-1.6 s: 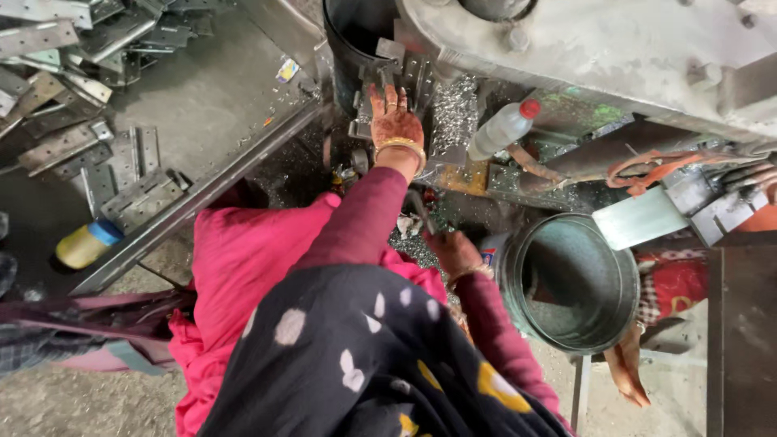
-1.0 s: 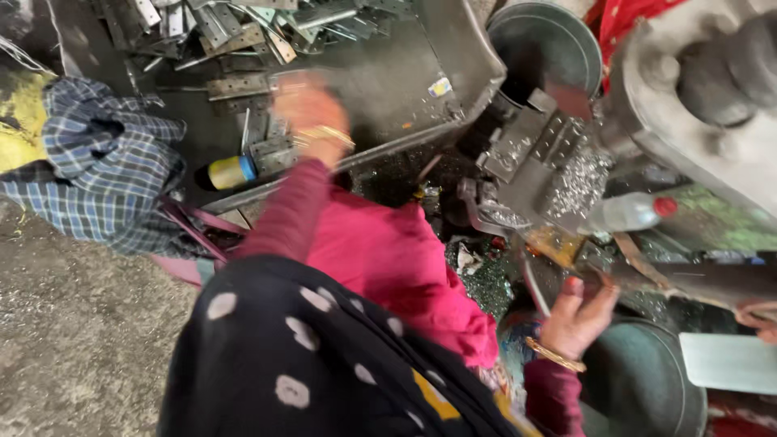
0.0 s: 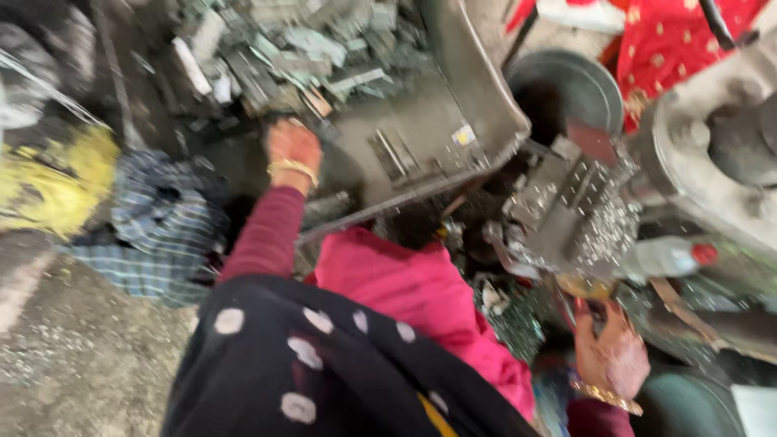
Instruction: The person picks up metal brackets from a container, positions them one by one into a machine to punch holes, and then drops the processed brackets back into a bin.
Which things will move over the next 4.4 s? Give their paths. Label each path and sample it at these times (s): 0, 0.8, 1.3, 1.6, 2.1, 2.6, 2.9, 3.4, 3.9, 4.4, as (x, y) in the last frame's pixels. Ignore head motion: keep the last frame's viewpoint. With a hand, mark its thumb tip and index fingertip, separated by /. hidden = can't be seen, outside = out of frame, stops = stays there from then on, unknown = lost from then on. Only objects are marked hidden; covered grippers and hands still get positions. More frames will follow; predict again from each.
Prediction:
bent metal lever handle: (563, 303) (582, 316) (548, 294) (539, 304) (529, 310) (509, 319) (512, 317) (532, 309) (532, 308) (522, 316)
perforated steel hinge: (289, 123) (539, 283) (588, 248) (592, 239) (601, 225) (603, 204) (604, 201) hidden hidden hidden
left hand: (304, 139)/(300, 139) (519, 273)/(523, 263) (534, 235)/(533, 216) (537, 244)/(531, 236) (540, 237)/(539, 225) (541, 222)/(548, 205) (548, 214)/(547, 201) (524, 262)/(529, 250) (538, 255)/(538, 235) (537, 230)/(534, 221)
right hand: (582, 308)/(597, 300) (515, 295)/(528, 273) (542, 302)/(568, 289) (537, 329)/(553, 317) (514, 340)/(526, 351) (509, 336)/(525, 337) (503, 344)/(510, 347) (547, 319)/(572, 310) (523, 326)/(535, 335) (515, 340)/(518, 342)

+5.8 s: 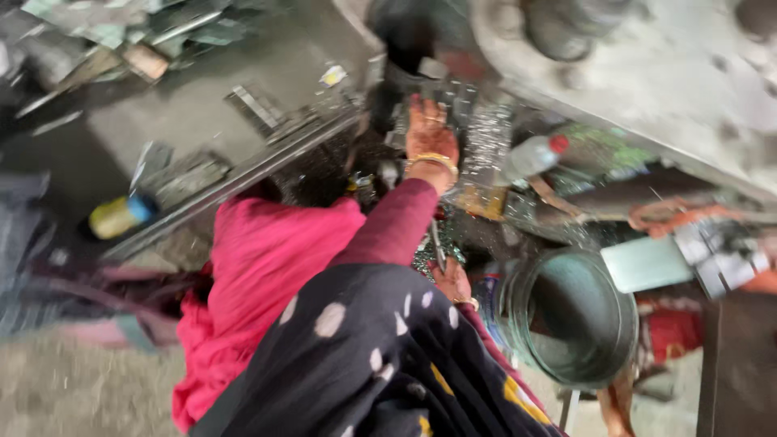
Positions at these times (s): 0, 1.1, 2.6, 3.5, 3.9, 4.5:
perforated steel hinge: (256, 108) (258, 89) (453, 137) (450, 109) (448, 98) hidden
left hand: (450, 130)/(443, 112) (277, 114)/(241, 86) (428, 161)/(431, 143) (432, 144)/(433, 132) (424, 146)/(431, 126) (430, 161)/(424, 161)
right hand: (434, 264)/(446, 260) (443, 260)/(458, 249) (426, 266)/(439, 270) (430, 265)/(443, 269) (430, 259)/(445, 251) (431, 262)/(446, 253)

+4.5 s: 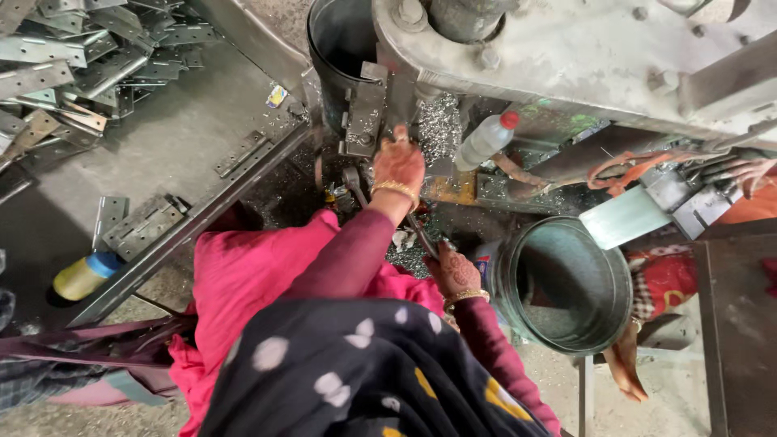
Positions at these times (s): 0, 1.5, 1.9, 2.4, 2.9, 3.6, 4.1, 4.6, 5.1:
bent metal lever handle: (420, 233) (427, 228) (425, 239) (428, 234) (434, 222) (433, 211) (422, 233) stops
perforated steel hinge: (243, 154) (243, 154) (243, 154) (243, 154) (254, 143) (405, 125) (414, 131) (415, 129) (415, 121)
left hand: (409, 159)/(404, 160) (402, 153)/(398, 145) (405, 147)/(401, 141) (419, 126)/(416, 115) (262, 165)/(237, 133) (382, 136)/(383, 109) (399, 160)/(394, 146) (401, 157)/(399, 143) (402, 154)/(400, 142)
right hand: (427, 259)/(442, 247) (423, 266)/(434, 264) (430, 268)/(443, 266) (429, 254)/(440, 255) (454, 213)/(468, 204) (439, 213)/(457, 199) (421, 254)/(438, 248) (421, 250)/(438, 255) (422, 256)/(434, 261)

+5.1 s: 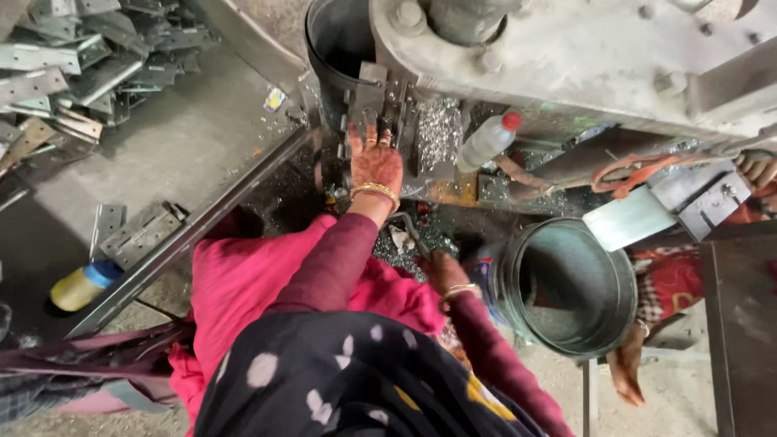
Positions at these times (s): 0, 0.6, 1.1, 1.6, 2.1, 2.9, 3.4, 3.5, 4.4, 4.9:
bent metal lever handle: (415, 235) (410, 242) (430, 230) (426, 212) (425, 236) (410, 236) (409, 226) (411, 225) (400, 245) (386, 235)
perforated steel hinge: (403, 124) (397, 108) hidden hidden hidden hidden hidden hidden hidden hidden
small stack of steel hinges: (142, 235) (142, 235) (142, 235) (142, 235) (142, 235) (142, 235) (142, 235) (142, 235) (142, 235) (106, 233)
left hand: (392, 155)/(390, 144) (395, 133)/(392, 123) (384, 203)/(391, 190) (391, 178)/(386, 162) (385, 151)/(387, 136) (376, 155)/(377, 145) (381, 150)/(379, 142) (380, 146)/(377, 140) (382, 131)/(381, 114) (137, 230)/(123, 208)
right hand: (416, 257)/(429, 261) (417, 260)/(430, 261) (438, 224)/(456, 209) (430, 224)/(451, 206) (413, 260)/(420, 266) (409, 252)/(423, 260) (407, 246)/(419, 253) (407, 247)/(420, 254) (401, 258)/(418, 264) (425, 238)/(432, 229)

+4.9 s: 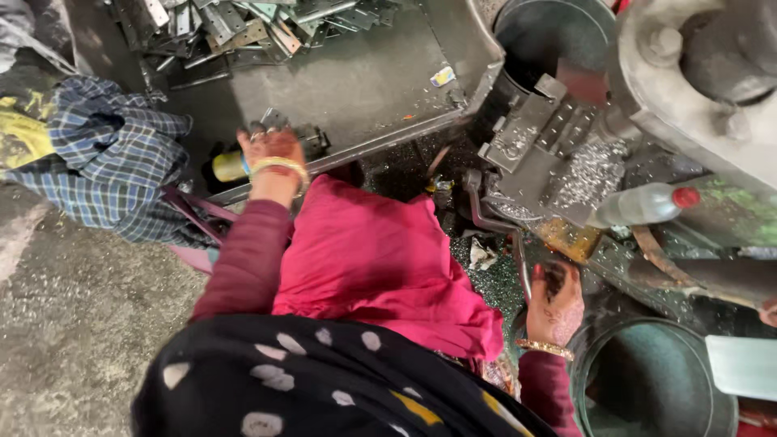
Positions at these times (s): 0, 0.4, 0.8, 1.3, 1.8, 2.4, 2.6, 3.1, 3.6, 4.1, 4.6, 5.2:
bent metal lever handle: (521, 260) (521, 260) (521, 260) (522, 268) (525, 256) (515, 269) (523, 257) (509, 270) (512, 267) (552, 286) (546, 263) (528, 262)
small stack of steel hinges: (297, 143) (321, 112) (508, 210) (540, 212) (557, 181) (569, 169) (578, 148) (572, 142) (580, 140) (572, 153) (553, 174) (568, 154)
left hand: (298, 147)/(295, 124) (310, 116)/(309, 97) (481, 219)/(489, 206) (520, 203)/(537, 195) (533, 183)/(561, 155) (537, 182)/(538, 168) (544, 177)/(542, 164) (558, 164)/(557, 146) (555, 149)/(562, 128) (549, 207)/(562, 193) (517, 193)/(523, 179) (535, 181)/(540, 164)
right hand: (542, 275)/(553, 270) (523, 261)/(538, 257) (497, 238)/(499, 223) (532, 252)/(568, 233) (509, 278)/(521, 281) (502, 282)/(511, 290) (499, 287)/(507, 299) (500, 284)/(512, 290) (488, 283)/(497, 289) (548, 275)/(574, 269) (525, 272)/(543, 272) (500, 288)/(510, 298)

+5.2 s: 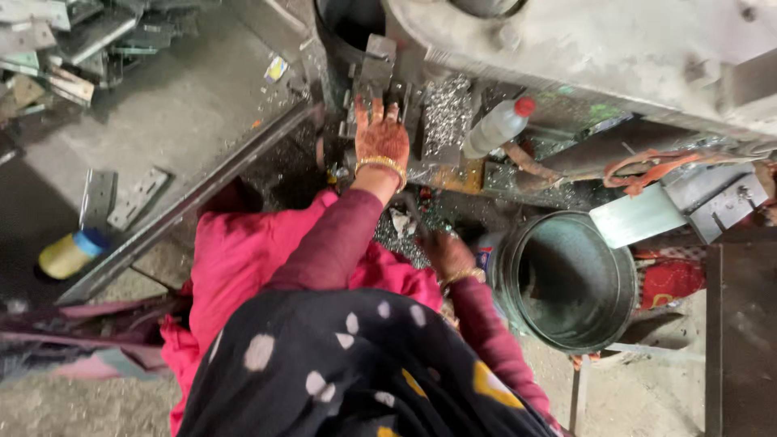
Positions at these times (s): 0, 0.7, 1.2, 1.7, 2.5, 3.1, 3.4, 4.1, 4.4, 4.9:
bent metal lever handle: (419, 218) (420, 220) (416, 220) (416, 220) (416, 220) (416, 212) (416, 209) (422, 225) (423, 230) (414, 236)
small stack of steel hinges: (404, 107) (408, 85) (398, 86) (398, 86) (398, 86) (398, 86) (398, 86) (407, 81) (411, 85) (407, 73)
perforated steel hinge: (97, 197) (97, 197) (97, 197) (110, 166) (355, 182) (386, 175) (387, 139) (397, 133) (402, 137) (399, 121)
left hand: (394, 142)/(394, 124) (397, 133)/(396, 120) (289, 144)/(286, 131) (135, 147)/(135, 151) (347, 171)/(332, 135) (362, 158)/(367, 139) (382, 164)/(375, 161) (391, 163)/(388, 155) (398, 160)/(392, 149) (396, 143)/(395, 133)
right hand: (417, 249)/(430, 254) (418, 249)/(431, 251) (441, 247)/(453, 231) (434, 206)/(447, 198) (361, 206)/(387, 161) (403, 183)/(405, 157) (427, 227)/(438, 208) (419, 251)/(434, 257) (418, 255)/(428, 263) (421, 255)/(434, 259)

